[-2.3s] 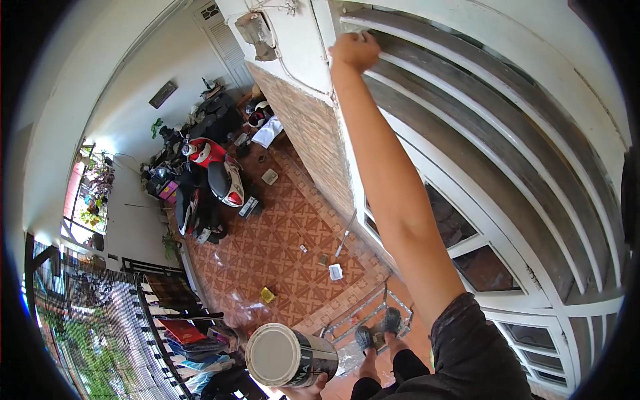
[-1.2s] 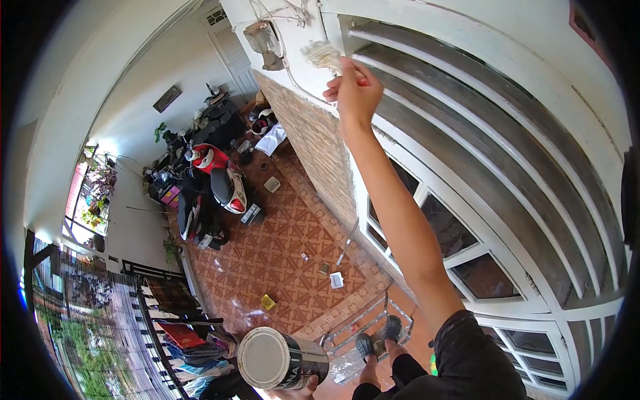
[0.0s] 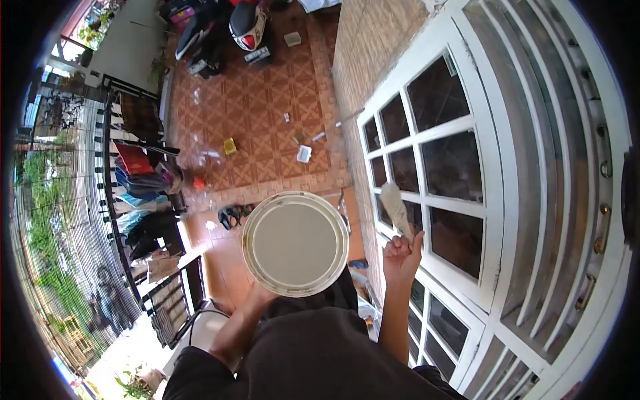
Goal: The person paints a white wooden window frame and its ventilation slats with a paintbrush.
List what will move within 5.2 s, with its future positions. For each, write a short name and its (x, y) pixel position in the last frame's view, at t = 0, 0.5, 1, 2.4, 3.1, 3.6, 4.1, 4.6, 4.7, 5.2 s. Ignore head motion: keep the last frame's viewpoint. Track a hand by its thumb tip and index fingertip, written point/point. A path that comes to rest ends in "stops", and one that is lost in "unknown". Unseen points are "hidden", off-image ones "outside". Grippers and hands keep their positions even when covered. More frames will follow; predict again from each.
open paint can: (296, 244) (302, 269) (294, 271) (258, 270) (272, 329) (275, 336) (282, 337) (284, 333) stops
paintbrush with red-tipped handle: (398, 214) (427, 222) (460, 230) (380, 254) (265, 383) (267, 377) (276, 395) (349, 332) (348, 334) (331, 348)
left hand: (311, 277)/(265, 227) (313, 284)/(265, 241) (306, 301)/(259, 249) (278, 308)/(235, 260) (289, 332)/(229, 311) (291, 336)/(238, 321) (296, 341)/(240, 320) (298, 340)/(244, 315) (300, 344)/(247, 316) (299, 348)/(250, 309)
right hand: (425, 232)/(410, 224) (435, 239)/(422, 240) (449, 252)/(444, 251) (422, 298)/(404, 279) (262, 382)/(270, 384) (245, 373)/(265, 372) (281, 399)/(289, 391) (405, 317)/(374, 332) (398, 319)/(371, 335) (385, 330)/(360, 347)

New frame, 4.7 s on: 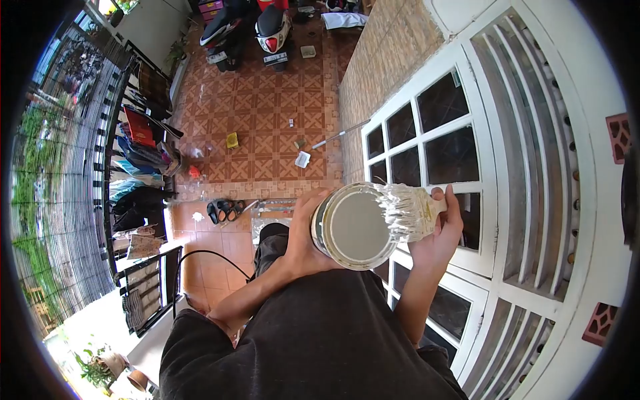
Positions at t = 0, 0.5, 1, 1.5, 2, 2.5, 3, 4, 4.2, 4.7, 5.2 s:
open paint can: (355, 226) (352, 228) (352, 229) (345, 226) (328, 214) (327, 203) (359, 206) (383, 160) (385, 153) (397, 147) (400, 155)
paintbrush with red-tipped handle: (418, 211) (404, 229) (398, 221) (390, 221) (383, 206) (404, 187) (434, 176) (430, 157) (431, 150) (438, 146) (465, 147)
left hand: (356, 255)/(326, 196) (352, 262)/(323, 198) (355, 270)/(325, 201) (348, 263)/(316, 197) (334, 252)/(300, 193) (339, 243)/(308, 188) (370, 235)/(336, 183) (389, 203)/(353, 132) (391, 196)/(355, 127) (404, 186)/(368, 123) (416, 196)/(377, 139)
right hand: (456, 187)/(442, 196) (451, 193)/(436, 207) (456, 203)/(438, 217) (448, 203)/(430, 217) (439, 188)/(423, 199) (453, 179)/(438, 185) (472, 170)/(463, 171) (466, 163)/(459, 159) (465, 155)/(457, 152) (464, 148)/(460, 144) (488, 154)/(486, 150)

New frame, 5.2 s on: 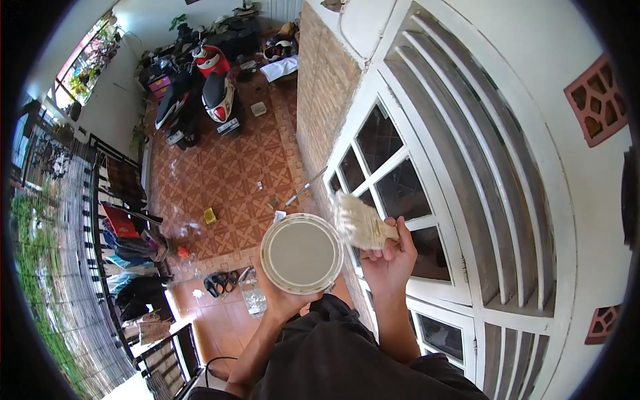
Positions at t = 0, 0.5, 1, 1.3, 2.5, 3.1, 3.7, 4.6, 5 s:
open paint can: (302, 254) (287, 255) (278, 260) (275, 258) (266, 257) (266, 256) (266, 249) (262, 256) (258, 259)
paintbrush with red-tipped handle: (368, 226) (420, 90) (433, 31) (427, 26) (425, 21) (426, 21) (424, 24) (404, 22) (411, 29)
left hand: (327, 289)/(277, 244) (326, 287)/(304, 263) (308, 286)/(284, 263) (301, 279)/(274, 257) (295, 276)/(257, 252) (294, 275)/(255, 250) (295, 272)/(261, 248) (291, 281)/(258, 255) (287, 282)/(258, 259)
right hand: (403, 219)/(392, 222) (437, 124)/(429, 110) (436, 42)/(437, 39) (434, 32)/(430, 28) (441, 26)/(434, 23) (434, 23)/(429, 18) (432, 27)/(428, 25) (400, 25)/(403, 22) (406, 37)/(409, 33)

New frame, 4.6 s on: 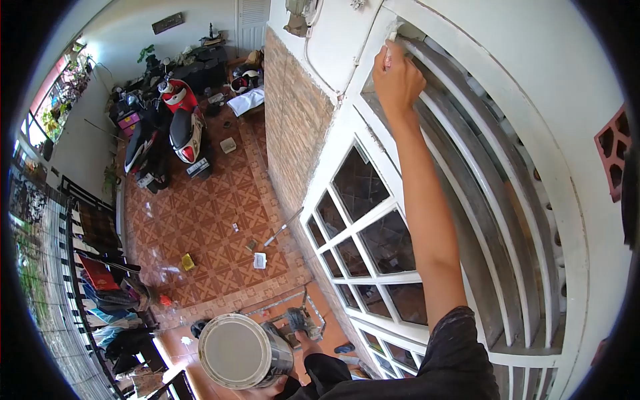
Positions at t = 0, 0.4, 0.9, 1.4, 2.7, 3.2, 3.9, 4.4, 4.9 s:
open paint can: (243, 352) (239, 356) (235, 357) (237, 354) (243, 362) (248, 369) (245, 372) (252, 375) (241, 373)
paintbrush with red-tipped handle: (390, 45) (399, 54) (395, 73) (414, 73) (392, 96) (392, 80) (388, 83) (389, 125) (375, 94)
left hand: (279, 375)/(238, 350) (275, 378)/(239, 355) (269, 380)/(231, 357) (272, 377)/(234, 353) (272, 372)/(244, 354) (275, 382)/(256, 368) (273, 390)/(266, 383) (272, 385)/(267, 376) (273, 389)/(270, 381)
right hand: (385, 50)/(388, 46) (393, 66)/(397, 60) (403, 72)/(399, 69) (429, 82)/(419, 75) (402, 103)/(401, 95) (402, 84)/(393, 82) (399, 90)/(390, 88) (390, 137)/(392, 128) (370, 106)/(376, 109)

